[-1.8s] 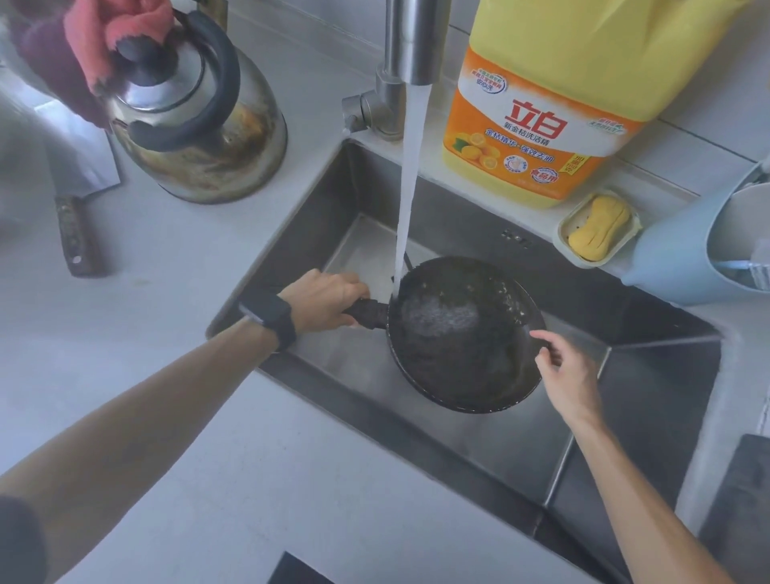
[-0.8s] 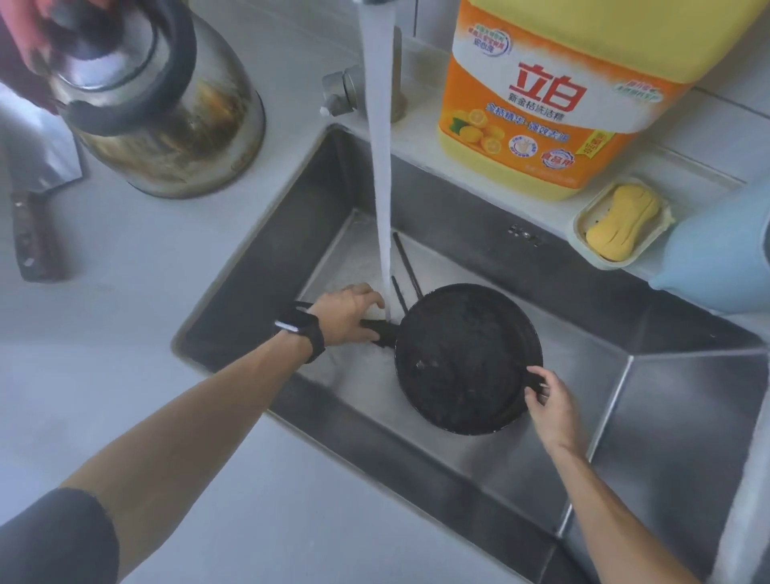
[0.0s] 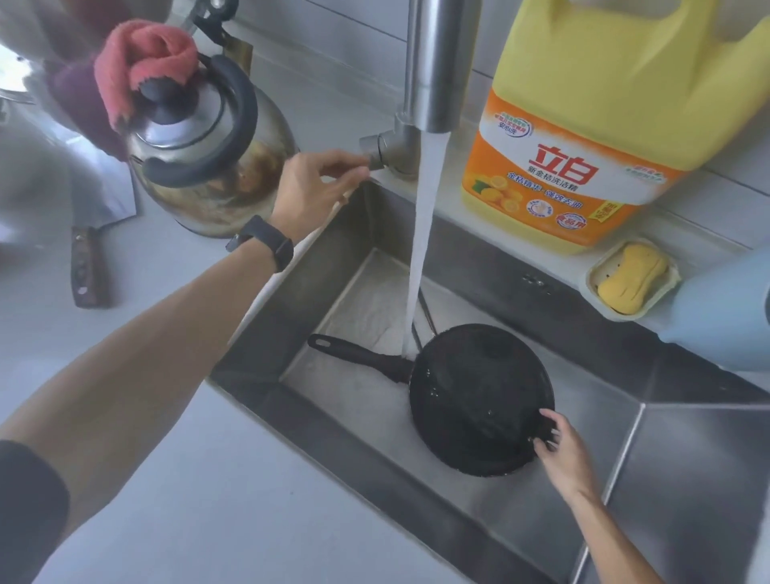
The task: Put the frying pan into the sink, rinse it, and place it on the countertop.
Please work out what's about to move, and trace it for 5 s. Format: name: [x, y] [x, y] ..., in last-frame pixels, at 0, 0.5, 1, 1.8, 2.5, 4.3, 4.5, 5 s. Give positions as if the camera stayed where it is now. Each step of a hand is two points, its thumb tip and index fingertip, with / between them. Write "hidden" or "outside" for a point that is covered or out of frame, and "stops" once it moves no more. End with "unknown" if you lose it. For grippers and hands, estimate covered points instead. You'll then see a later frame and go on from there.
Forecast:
black frying pan: [481, 399] [480, 398] [485, 399] [547, 387] [720, 459] hidden hidden hidden
left hand: [364, 170]/[366, 165] [390, 280]/[390, 256] [381, 367]/[394, 361] [356, 348]/[396, 333] [330, 335]/[401, 322] unknown
right hand: [536, 444]/[536, 413] [537, 442]/[534, 413] [544, 442]/[539, 398] [632, 443]/[648, 417] outside unknown

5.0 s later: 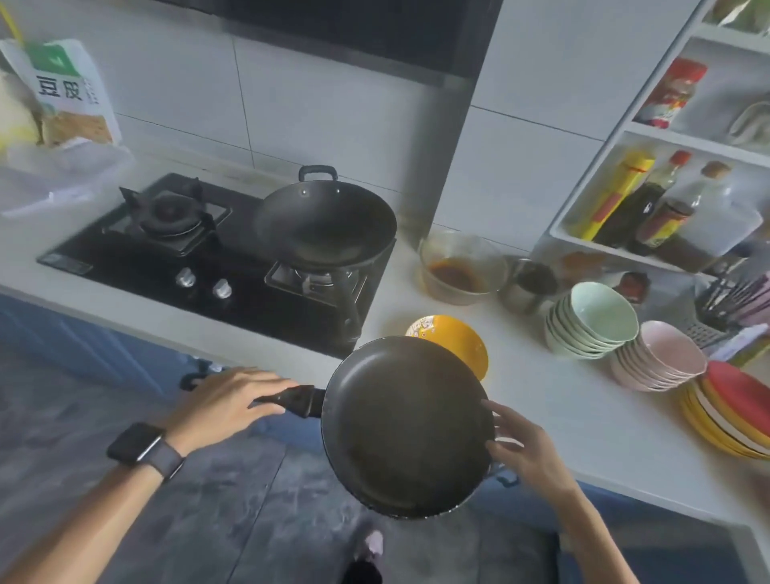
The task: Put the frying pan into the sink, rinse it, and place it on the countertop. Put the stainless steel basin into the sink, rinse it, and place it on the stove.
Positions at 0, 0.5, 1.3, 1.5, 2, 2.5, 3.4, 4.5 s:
black frying pan: [408, 427] [513, 407] [569, 409] [563, 409] [562, 408] [596, 407] hidden hidden
left hand: [285, 406]/[303, 379] [411, 389]/[410, 381] [476, 415]/[478, 395] [467, 425]/[470, 401] [469, 417]/[469, 397] [594, 461]/[590, 445] outside unknown
right hand: [489, 448]/[476, 404] [581, 441]/[564, 397] [621, 435]/[603, 403] [613, 432]/[595, 400] [604, 419]/[599, 401] outside unknown

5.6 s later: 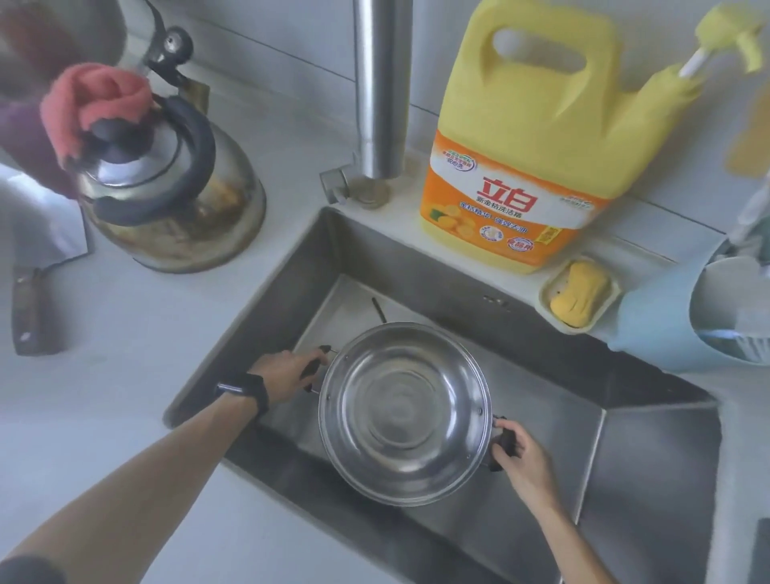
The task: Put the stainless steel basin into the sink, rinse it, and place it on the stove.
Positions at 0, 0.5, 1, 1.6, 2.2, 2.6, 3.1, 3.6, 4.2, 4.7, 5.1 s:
stainless steel basin with black handles: [404, 413] [406, 408] [406, 408] [406, 406] [422, 410] [418, 395] [416, 421] [417, 384] [419, 421] [420, 404] [425, 383]
left hand: [316, 371]/[326, 356] [353, 179]/[344, 197] [323, 183]/[316, 176] [310, 389]/[323, 362] [312, 387]/[323, 375] [304, 381]/[316, 365] [300, 395]/[319, 380] [303, 377]/[315, 356] [299, 392]/[323, 365] [306, 393]/[314, 365] [310, 370]/[318, 356]
right hand: [495, 451]/[488, 428] [492, 446]/[484, 426] [493, 446]/[486, 423] [492, 442]/[489, 422] [523, 426]/[518, 406] [516, 431]/[520, 412] [521, 438]/[516, 415] [524, 431]/[527, 413] [529, 445]/[524, 425] [530, 435]/[530, 413] [532, 430]/[546, 403]

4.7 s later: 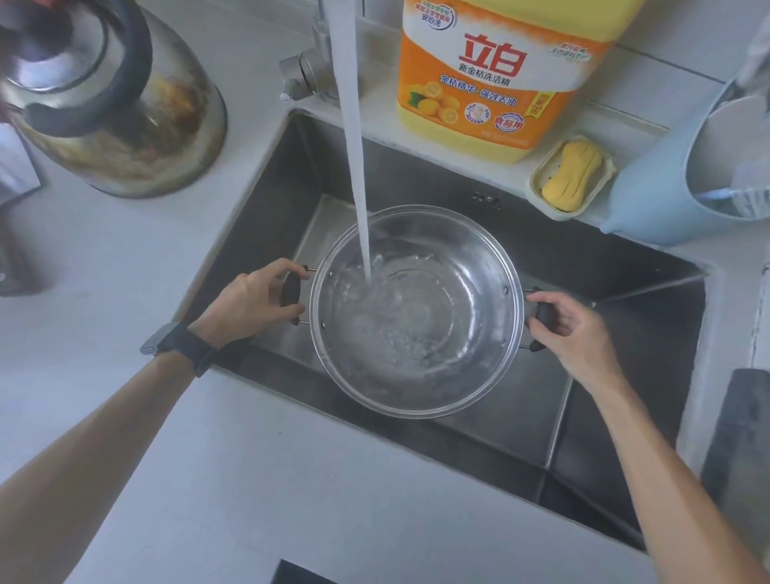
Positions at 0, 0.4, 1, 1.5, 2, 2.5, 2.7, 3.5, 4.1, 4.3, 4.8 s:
stainless steel basin with black handles: [416, 311] [420, 290] [419, 284] [417, 266] [409, 293] [402, 277] [398, 285] [408, 272] [418, 294] [423, 296] [396, 269]
left hand: [303, 308]/[306, 280] [304, 285]/[309, 271] [303, 276]/[295, 279] [289, 235]/[305, 269] [292, 271]/[297, 267] [280, 262]/[286, 242] [277, 249]/[285, 230] [281, 273]/[286, 255] [293, 283]/[305, 275] [298, 297]/[311, 284] [266, 242]/[278, 220]
right hand: [524, 323]/[524, 301] [526, 320]/[539, 292] [526, 305]/[536, 319] [564, 283]/[540, 300] [523, 321]/[528, 289] [510, 318]/[511, 287] [503, 325]/[501, 295] [522, 303]/[522, 274] [543, 287]/[531, 275] [544, 286]/[542, 265] [503, 297]/[502, 282]

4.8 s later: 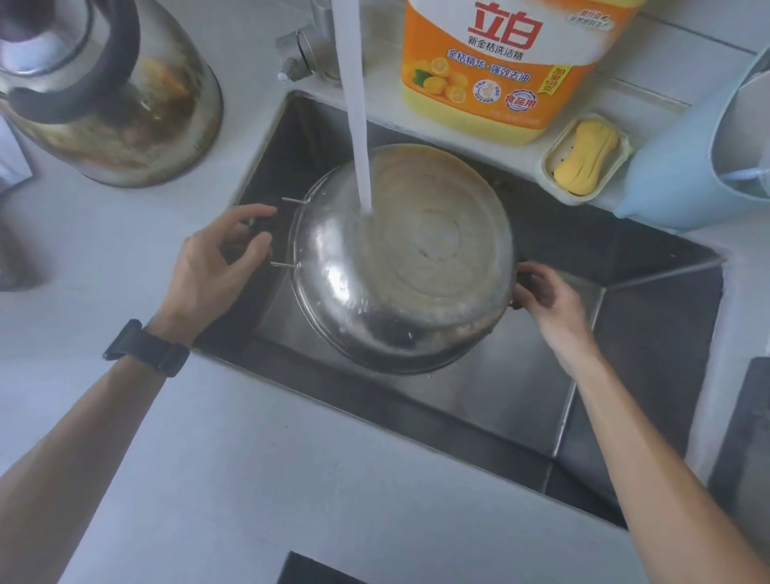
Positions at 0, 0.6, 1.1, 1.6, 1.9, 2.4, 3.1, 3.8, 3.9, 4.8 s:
stainless steel basin with black handles: [402, 258] [409, 255] [388, 261] [405, 252] [388, 244] [378, 267] [421, 286] [418, 266] [414, 259] [382, 277]
left hand: [266, 232]/[278, 208] [283, 278]/[299, 254] [250, 247]/[266, 229] [289, 284]/[287, 264] [251, 257]/[256, 230] [239, 267]/[250, 247] [284, 251]/[285, 240] [252, 278]/[287, 249] [264, 268]/[286, 248] [250, 229]/[267, 202]
right hand: [512, 286]/[511, 270] [529, 271]/[533, 255] [505, 272]/[502, 257] [543, 236]/[542, 212] [511, 262]/[516, 245] [506, 264]/[502, 249] [540, 278]/[542, 260] [559, 295]/[551, 260] [558, 288]/[548, 259] [510, 307]/[499, 292]

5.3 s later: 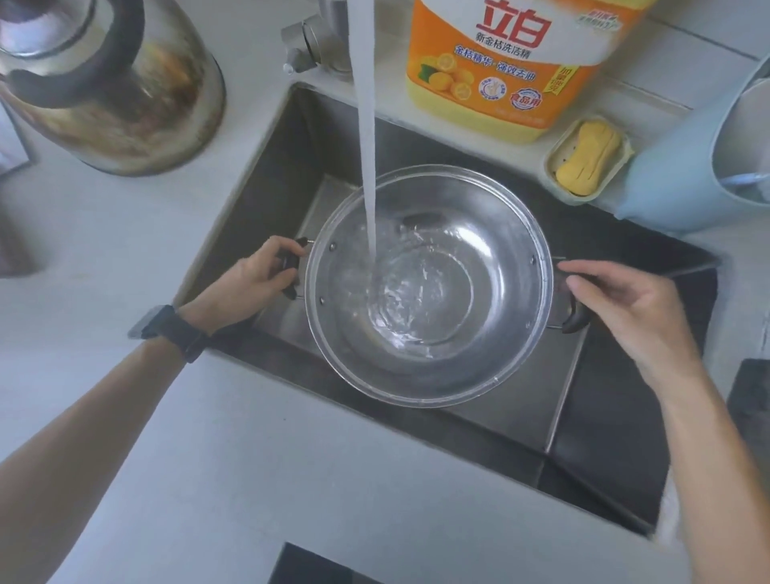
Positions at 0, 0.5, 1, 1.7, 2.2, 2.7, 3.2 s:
stainless steel basin with black handles: [428, 285] [399, 279] [427, 287] [411, 300] [409, 299] [410, 298] [422, 286]
left hand: [294, 271]/[304, 258] [265, 220]/[275, 202] [306, 273]/[304, 255] [322, 261]/[319, 252] [284, 51]/[289, 51] [323, 217]/[318, 203] [318, 275]/[333, 266]
right hand: [569, 279]/[561, 264] [529, 309]/[522, 297] [543, 308]/[539, 296] [501, 314]/[495, 305] [501, 312]/[495, 304] [500, 311]/[493, 303] [512, 319]/[507, 309]

